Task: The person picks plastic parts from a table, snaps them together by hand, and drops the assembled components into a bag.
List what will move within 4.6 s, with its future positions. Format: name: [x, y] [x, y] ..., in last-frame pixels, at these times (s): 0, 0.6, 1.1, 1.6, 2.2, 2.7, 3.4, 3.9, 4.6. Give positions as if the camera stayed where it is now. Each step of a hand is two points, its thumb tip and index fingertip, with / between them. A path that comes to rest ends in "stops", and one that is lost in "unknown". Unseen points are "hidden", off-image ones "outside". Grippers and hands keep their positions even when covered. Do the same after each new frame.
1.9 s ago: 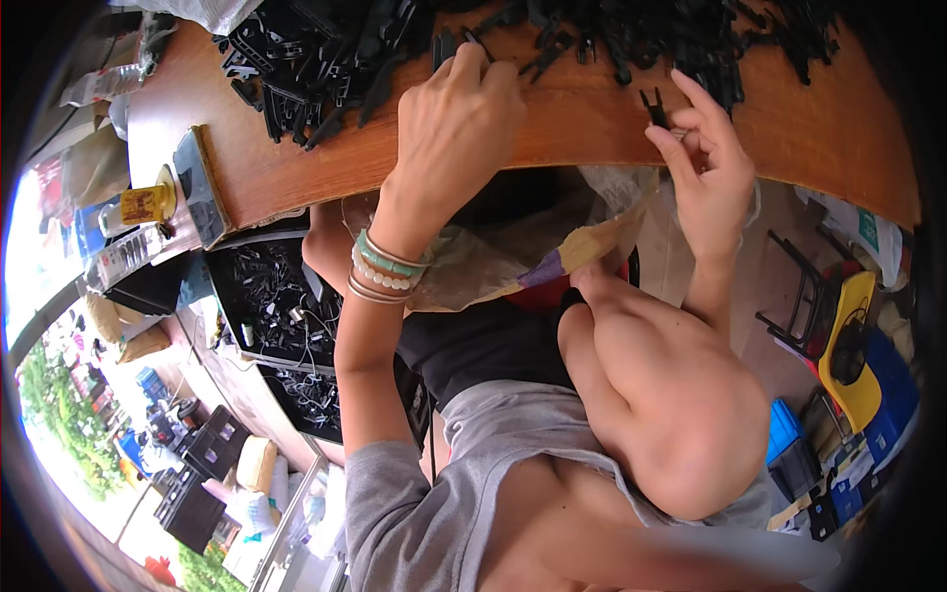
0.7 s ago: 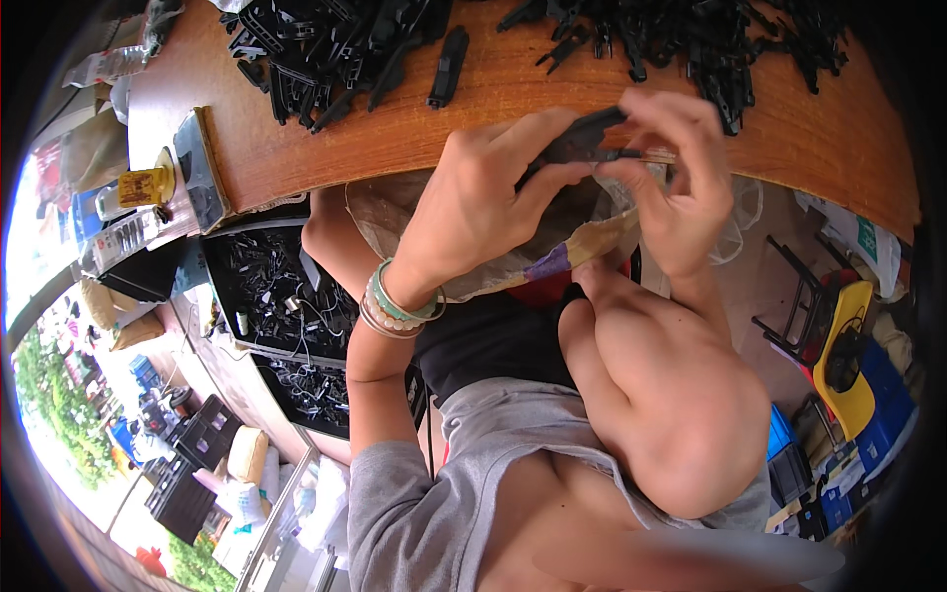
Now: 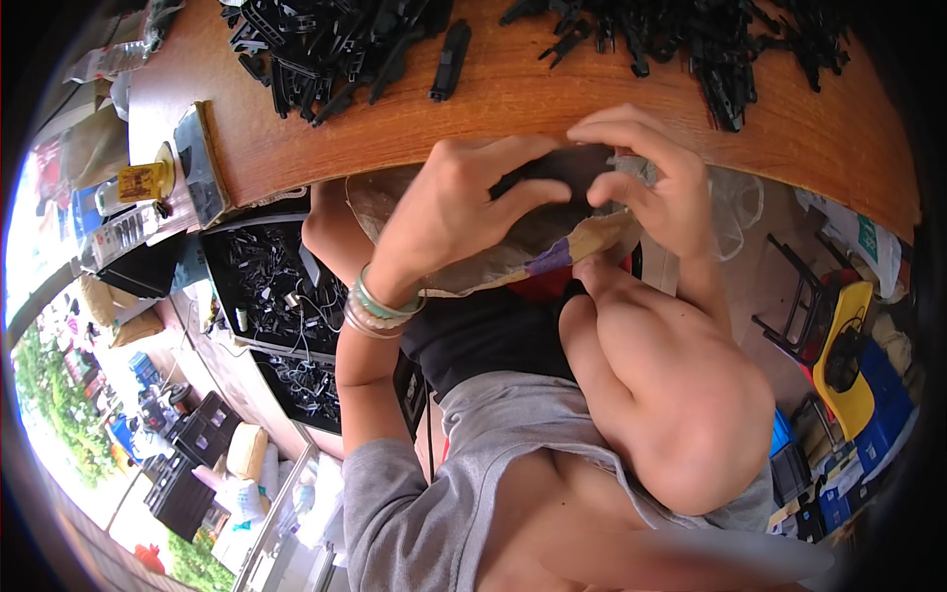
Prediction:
black plastic clip body: [450, 61] [476, 62] [554, 113] [571, 150] [575, 161] hidden hidden hidden hidden
small black forked plastic lever: [564, 44] [582, 52] [586, 132] [605, 162] hidden hidden hidden hidden hidden
black plastic clip body: hidden hidden hidden hidden hidden hidden [569, 119] [596, 147] hidden
small black forked plastic lever: hidden hidden hidden hidden hidden [606, 69] [599, 134] [628, 151] hidden
left hand: [555, 191]/[553, 149] [474, 76]/[462, 73] [526, 92]/[549, 89] [561, 177]/[567, 124] [555, 179]/[556, 134] outside [574, 146]/[571, 111] [582, 174]/[586, 126] outside
right hand: [590, 160]/[584, 125] [566, 71]/[574, 32] [589, 142]/[581, 122] [585, 156]/[598, 108] [580, 169]/[583, 131] [626, 67]/[607, 48] [609, 134]/[607, 113] [605, 159]/[611, 121] [599, 41]/[575, 23]

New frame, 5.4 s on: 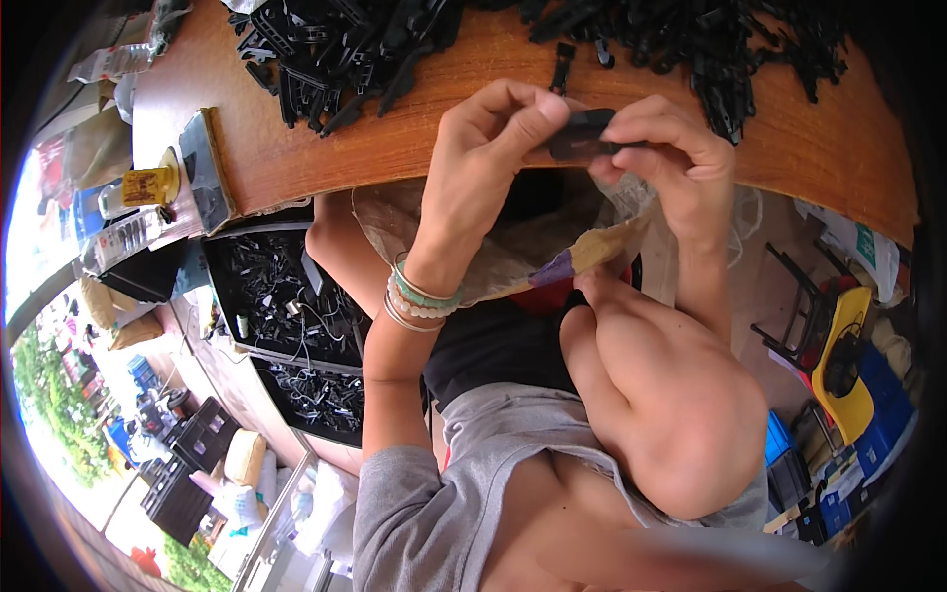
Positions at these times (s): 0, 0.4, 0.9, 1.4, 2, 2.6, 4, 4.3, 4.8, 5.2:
black plastic clip body: [577, 130] [580, 126] [591, 169] [574, 179] hidden hidden hidden hidden hidden hidden
small black forked plastic lever: [598, 147] [612, 147] [627, 172] hidden hidden hidden hidden hidden hidden hidden
black plastic clip body: hidden hidden hidden hidden hidden [566, 131] [560, 182] [557, 183] [565, 181] hidden
small black forked plastic lever: [562, 68] [562, 68] [562, 68] [562, 68] [593, 96] [594, 144] hidden hidden hidden hidden
left hand: [546, 97]/[553, 100] [587, 153]/[582, 120] [586, 192]/[592, 145] [561, 201]/[574, 165] [555, 24]/[539, 9] [555, 119]/[563, 116] [548, 196]/[558, 156] [543, 204]/[550, 160] [561, 208]/[565, 159] [515, 207]/[513, 175]
right hand: [620, 159]/[616, 142] [618, 144]/[608, 132] [620, 165]/[611, 130] [602, 178]/[597, 145] [587, 108]/[593, 88] [602, 145]/[597, 126] [580, 197]/[580, 159] [572, 198]/[570, 158] [587, 182]/[585, 150] [601, 149]/[590, 121]

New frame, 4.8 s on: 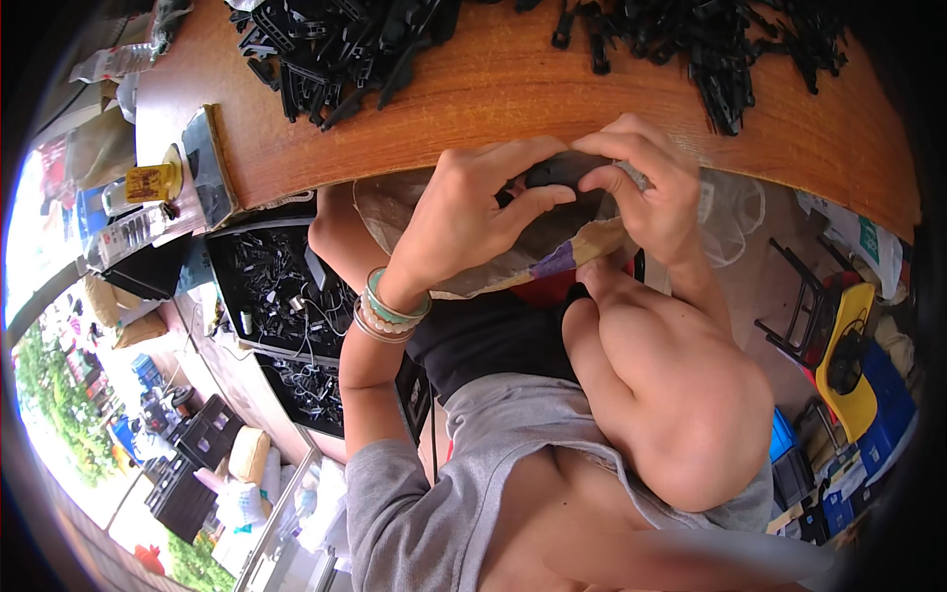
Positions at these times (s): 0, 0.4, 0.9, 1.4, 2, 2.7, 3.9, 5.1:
bunch of black plastic parts: hidden hidden outside [506, 26] [529, 42] stops
black plastic clip body: hidden hidden hidden hidden hidden [557, 157] [553, 208] hidden
small black forked plastic lever: hidden hidden hidden [554, 119] [557, 109] [608, 164] hidden hidden
black plastic clip body: hidden hidden hidden hidden hidden [470, 82] [470, 82] [571, 145]
left hand: [558, 197]/[562, 149] [514, 197]/[511, 165] outside [551, 53]/outside outside [554, 138]/[550, 126] [551, 213]/[556, 176] [565, 170]/[563, 129]
right hand: [584, 171]/[581, 139] [599, 138]/[586, 111] [622, 56]/[614, 36] [563, 121]/[556, 106] [554, 121]/[557, 104] [606, 173]/[604, 149] [607, 157]/[601, 136] [599, 169]/[598, 151]

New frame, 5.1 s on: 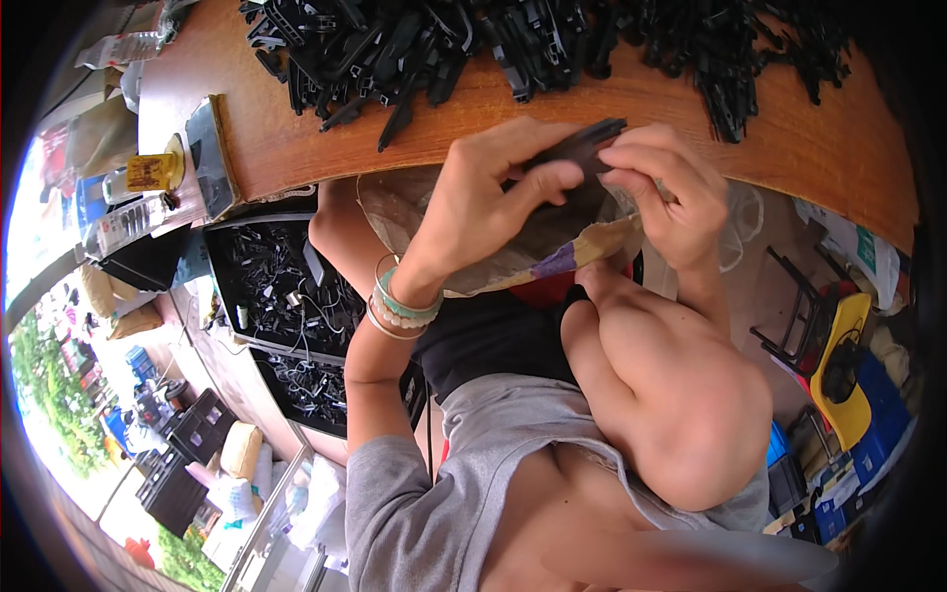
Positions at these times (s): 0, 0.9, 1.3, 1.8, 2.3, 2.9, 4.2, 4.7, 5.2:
black plastic clip body: [577, 147] [590, 183] [583, 196] hidden hidden hidden hidden hidden hidden
small black forked plastic lever: [607, 166] [621, 184] hidden hidden hidden hidden hidden hidden hidden
black plastic clip body: hidden hidden hidden hidden [496, 104] [580, 133] hidden hidden hidden
small black forked plastic lever: hidden hidden hidden [663, 99] [667, 111] [697, 110] hidden hidden hidden
black plastic clip body: hidden hidden hidden hidden hidden hidden hidden [537, 101] [586, 139]
small black forked plastic lever: hidden hidden hidden hidden hidden hidden [746, 158] [678, 139] [604, 163]
left hand: [569, 171]/[568, 131] [582, 203]/[586, 159] [574, 220]/[572, 181] [500, 49]/[479, 52] [487, 78]/[481, 91] [562, 113]/[583, 99] [535, 79]/[505, 76] [530, 97]/[512, 92] [571, 142]/[576, 123]
right hand: [603, 172]/[603, 154] [594, 192]/[605, 147] [607, 179]/[613, 156] [679, 108]/[682, 90] [688, 117]/[689, 97] [698, 111]/[689, 80] [693, 146]/[707, 115] [674, 133]/[665, 100] [606, 167]/[606, 152]

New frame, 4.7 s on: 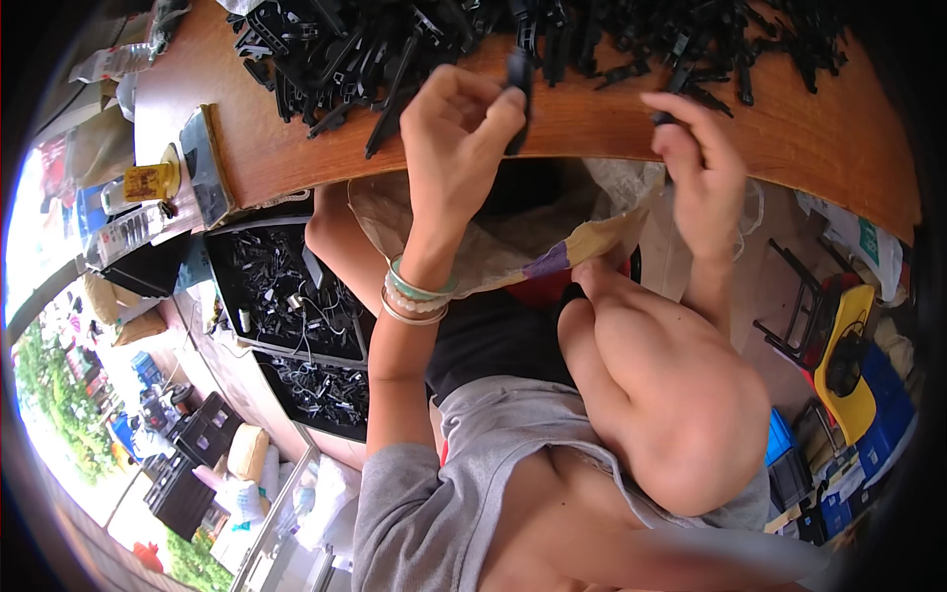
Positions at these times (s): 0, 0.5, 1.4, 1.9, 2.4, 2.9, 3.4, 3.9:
black plastic clip body: [518, 101] [570, 137] [538, 195] hidden hidden hidden hidden hidden
small black forked plastic lever: [666, 133] [587, 161] hidden hidden hidden hidden hidden hidden
black plastic clip body: hidden hidden hidden [515, 49] [570, 127] [579, 161] [524, 209] hidden
small black forked plastic lever: [623, 71] [623, 71] [623, 71] [592, 99] [605, 147] [608, 160] hidden hidden
left hand: [510, 97]/[492, 93] [553, 141]/[560, 121] [538, 196]/[545, 161] [528, 37]/[502, 33] [573, 162]/[576, 118] [565, 181]/[573, 135] [522, 211]/[525, 176] [542, 49]/[526, 19]
right hand: [661, 127]/[651, 92] [589, 166]/[588, 151] [589, 184]/[584, 150] [597, 110]/[587, 86] [600, 153]/[597, 129] [596, 162]/[594, 124] [630, 153]/[638, 121] [667, 103]/[670, 85]

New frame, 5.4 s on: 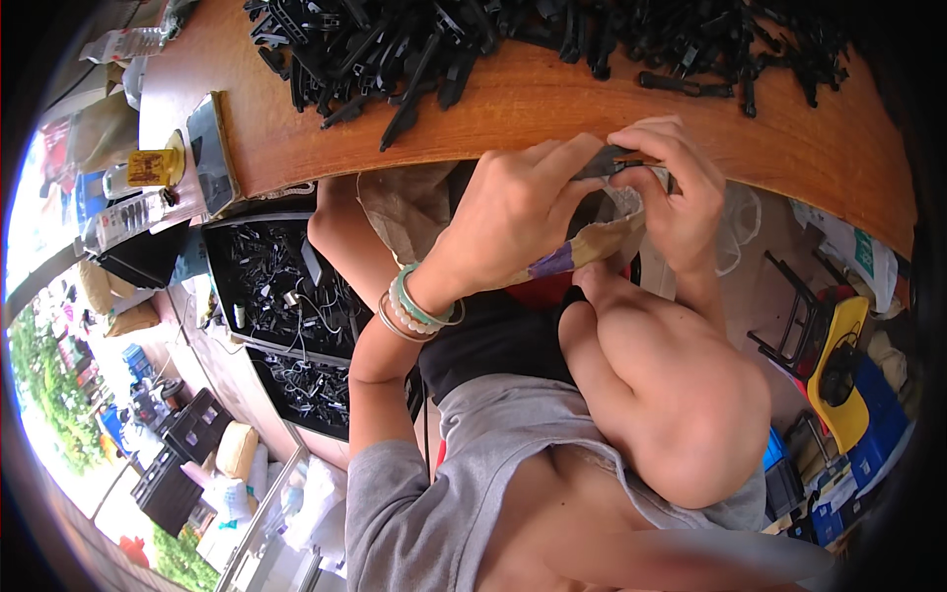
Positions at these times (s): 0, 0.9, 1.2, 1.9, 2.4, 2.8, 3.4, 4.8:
black plastic clip body: [598, 163] [602, 155] [624, 150] hidden hidden hidden hidden hidden
black plastic clip body: hidden hidden hidden hidden [586, 54] [580, 138] [581, 132] hidden
small black forked plastic lever: [666, 81] [666, 81] [666, 81] [660, 81] [655, 97] [594, 151] [609, 148] hidden
left hand: [588, 182]/[598, 135] [583, 185]/[582, 138] [596, 195]/[601, 141] [569, 45]/[561, 32] [564, 67]/[560, 45] [589, 114]/[592, 110] [590, 166]/[588, 126] [539, 70]/[544, 49]
right hand: [619, 164]/[617, 132] [598, 172]/[598, 129] [604, 173]/[597, 127] [662, 108]/[659, 90] [663, 115]/[671, 93] [612, 150]/[606, 139] [626, 143]/[617, 132] [667, 105]/[678, 94]

